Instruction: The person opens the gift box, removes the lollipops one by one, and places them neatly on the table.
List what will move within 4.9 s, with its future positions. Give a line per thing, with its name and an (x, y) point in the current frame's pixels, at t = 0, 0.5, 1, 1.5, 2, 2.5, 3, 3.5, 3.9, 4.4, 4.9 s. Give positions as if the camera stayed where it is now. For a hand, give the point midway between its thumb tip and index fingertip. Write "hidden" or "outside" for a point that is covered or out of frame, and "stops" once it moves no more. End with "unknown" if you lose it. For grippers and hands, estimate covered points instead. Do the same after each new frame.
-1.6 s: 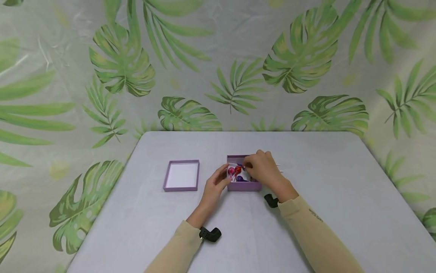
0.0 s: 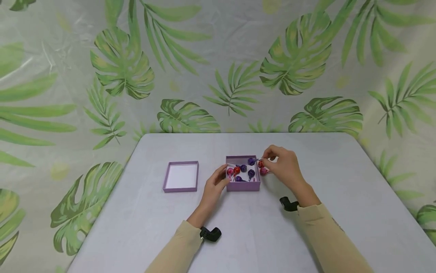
purple lollipop: (251, 162) (259, 164) (265, 170) (264, 178) stops
right hand: (267, 159) (275, 160) (280, 167) (278, 173) (279, 173) (279, 176) (279, 177) (282, 171) (277, 168) (279, 171) (281, 167)

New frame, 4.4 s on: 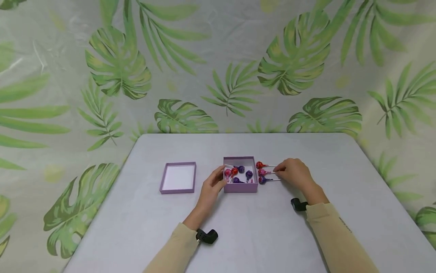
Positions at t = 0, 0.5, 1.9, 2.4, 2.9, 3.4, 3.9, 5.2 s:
purple lollipop: (236, 180) (236, 180) (236, 180) (236, 180) (236, 180) (236, 178) (236, 178) (233, 166)
right hand: (277, 172) (279, 168) (254, 166) (241, 171) (238, 178) (238, 178) (239, 177) (238, 164)

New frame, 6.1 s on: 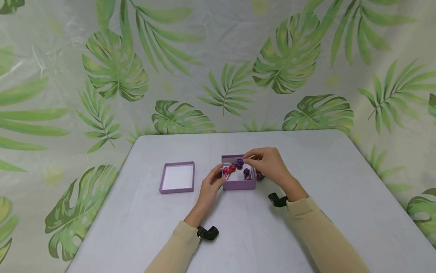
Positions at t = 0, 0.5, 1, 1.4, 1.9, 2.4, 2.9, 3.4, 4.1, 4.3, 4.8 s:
purple lollipop: (240, 162) (249, 162) (256, 164) (261, 171) (261, 180) (261, 184) stops
right hand: (246, 160) (255, 160) (263, 161) (267, 167) (268, 177) (267, 181) (272, 182) (279, 182) (280, 182) (281, 181) (275, 170)

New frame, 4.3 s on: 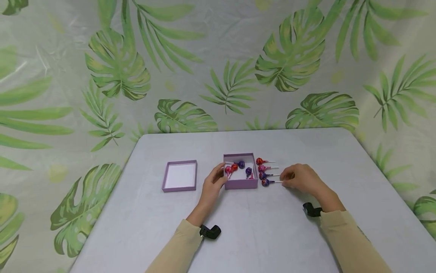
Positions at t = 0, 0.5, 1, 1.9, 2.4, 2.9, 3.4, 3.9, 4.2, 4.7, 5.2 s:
pink lollipop: hidden hidden hidden hidden hidden hidden (247, 178) (247, 176) (248, 174) (253, 171) (263, 176)
right hand: (284, 180) (278, 169) (257, 161) (257, 164) (256, 170) (252, 173) (251, 173) (253, 169) (255, 166) (261, 163) (272, 167)

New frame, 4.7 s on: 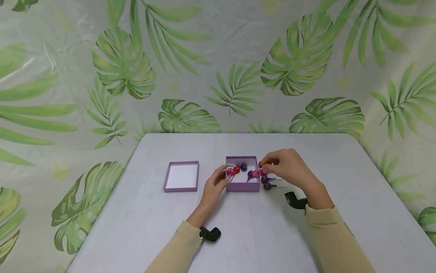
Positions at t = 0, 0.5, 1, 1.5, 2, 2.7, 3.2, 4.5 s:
pink lollipop: (256, 174) (266, 180) (269, 192) (267, 193) (268, 193) (270, 195) stops
right hand: (264, 166) (275, 171) (278, 182) (279, 184) (285, 190) (286, 194) (286, 195) (280, 179)

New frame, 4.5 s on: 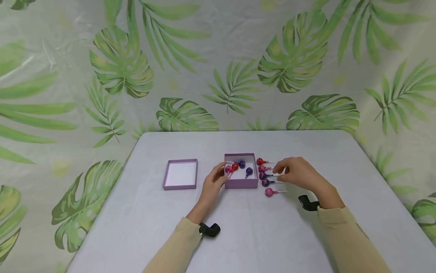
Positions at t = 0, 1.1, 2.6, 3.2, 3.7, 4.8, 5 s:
purple lollipop: (249, 171) (249, 171) (247, 170) (247, 162) hidden (259, 154) (262, 154)
right hand: (278, 175) (250, 166) (248, 169) (244, 165) (243, 157) (265, 151) (269, 152)

